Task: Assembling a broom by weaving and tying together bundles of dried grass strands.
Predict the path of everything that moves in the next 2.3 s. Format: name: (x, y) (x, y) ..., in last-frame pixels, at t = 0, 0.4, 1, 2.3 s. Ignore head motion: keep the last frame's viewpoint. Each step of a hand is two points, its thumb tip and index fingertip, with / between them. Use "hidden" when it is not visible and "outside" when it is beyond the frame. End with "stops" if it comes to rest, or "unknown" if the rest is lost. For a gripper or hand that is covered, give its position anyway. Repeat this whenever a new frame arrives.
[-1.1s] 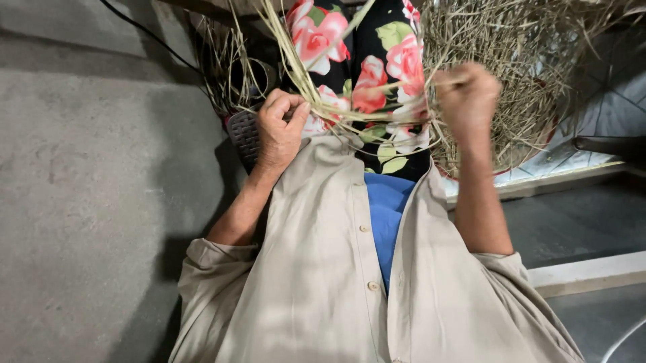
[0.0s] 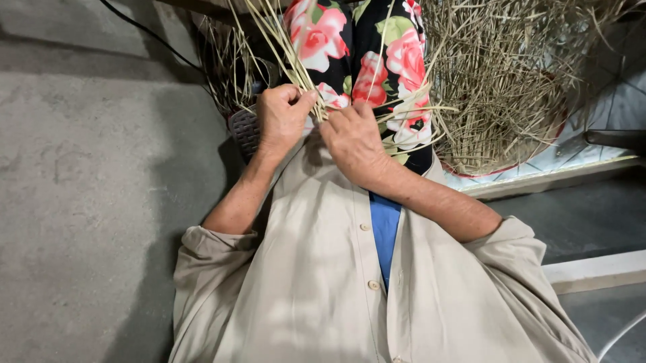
bundle of dried grass strands: (318, 107) (317, 105) (313, 85) (296, 77)
left hand: (314, 94)/(303, 111) (323, 100)/(309, 105) (313, 85)/(306, 89) (315, 85)/(305, 92)
right hand: (328, 128)/(331, 132) (327, 122)/(330, 127) (320, 88)/(329, 98) (199, 75)/(184, 69)

